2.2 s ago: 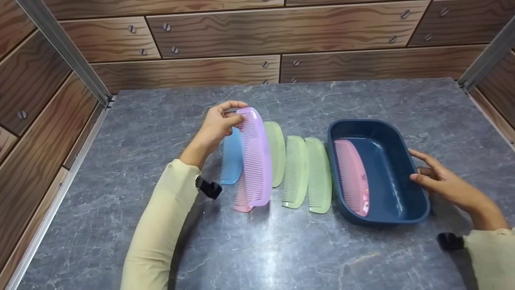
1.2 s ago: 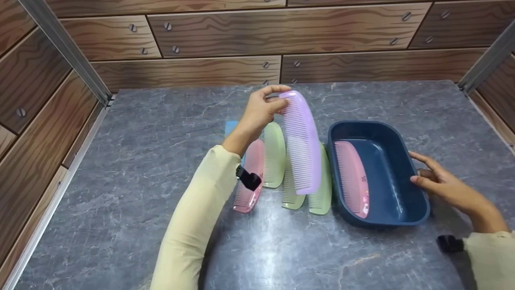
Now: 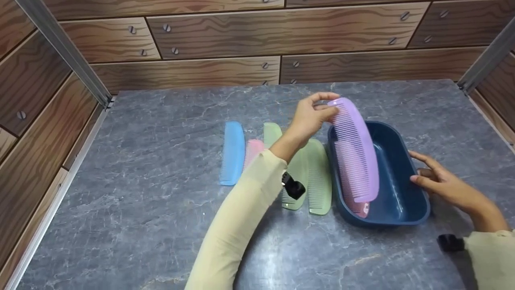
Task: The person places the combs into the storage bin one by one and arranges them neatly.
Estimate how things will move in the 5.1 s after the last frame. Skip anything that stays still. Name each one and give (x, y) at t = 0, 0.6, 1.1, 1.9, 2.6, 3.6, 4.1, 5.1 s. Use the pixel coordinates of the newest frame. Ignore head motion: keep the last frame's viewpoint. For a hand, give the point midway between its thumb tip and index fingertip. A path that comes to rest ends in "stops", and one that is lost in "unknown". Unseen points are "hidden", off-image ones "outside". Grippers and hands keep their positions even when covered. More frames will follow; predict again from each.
purple comb: (357, 150) (377, 157) (384, 167) (388, 170) (390, 171) (389, 174) (389, 175) (377, 181)
left hand: (344, 110) (363, 118) (372, 129) (378, 138) (381, 140) (376, 141) stops

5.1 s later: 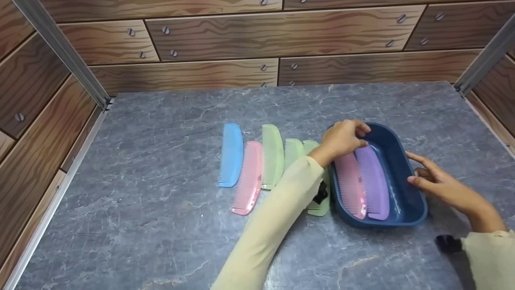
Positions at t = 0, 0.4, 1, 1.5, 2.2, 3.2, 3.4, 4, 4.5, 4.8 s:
left hand: (373, 142) (374, 144) (377, 150) (380, 161) (380, 179) (377, 191) (377, 191) (381, 185) (373, 158) (345, 140)

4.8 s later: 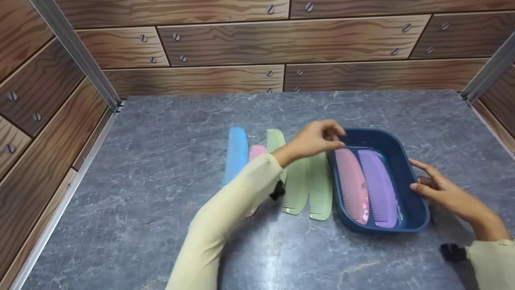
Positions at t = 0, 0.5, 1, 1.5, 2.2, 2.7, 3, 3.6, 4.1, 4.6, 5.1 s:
left hand: (348, 145) (285, 128) (255, 129) (246, 131) (243, 135) (244, 137) (243, 138) (244, 142) (244, 145) stops

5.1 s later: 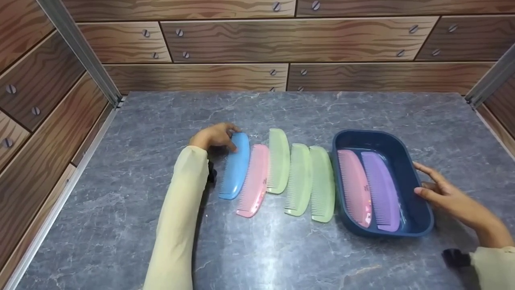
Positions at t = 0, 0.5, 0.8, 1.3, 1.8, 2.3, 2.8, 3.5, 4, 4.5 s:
light blue comb: (236, 165) (233, 172) stops
left hand: (248, 145) (245, 150) (245, 152) (243, 151) (243, 154) (243, 154) (239, 156) (237, 155) (243, 155) (246, 150)

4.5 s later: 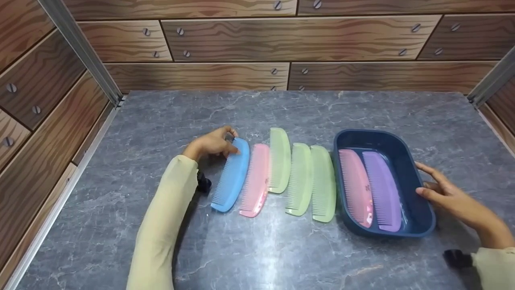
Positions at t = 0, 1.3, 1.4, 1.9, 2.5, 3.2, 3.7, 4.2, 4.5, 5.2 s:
light blue comb: (233, 175) (252, 152) (253, 152) (266, 149) (294, 149) (330, 150) (345, 153) (357, 163) (359, 170) (359, 175)
left hand: (246, 149) (251, 125) (252, 123) (262, 120) (287, 120) (317, 121) (332, 122) (346, 131) (351, 139) (353, 144)

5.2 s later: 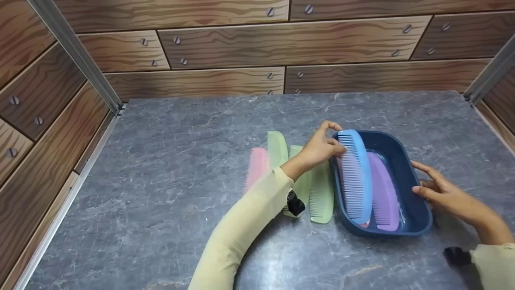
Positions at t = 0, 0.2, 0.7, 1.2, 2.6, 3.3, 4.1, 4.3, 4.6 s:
light blue comb: (356, 176) (355, 176) (354, 178) (353, 179) (354, 188) stops
left hand: (348, 145) (348, 145) (347, 147) (345, 147) (329, 137) (301, 134) (278, 138) (277, 140) (278, 143)

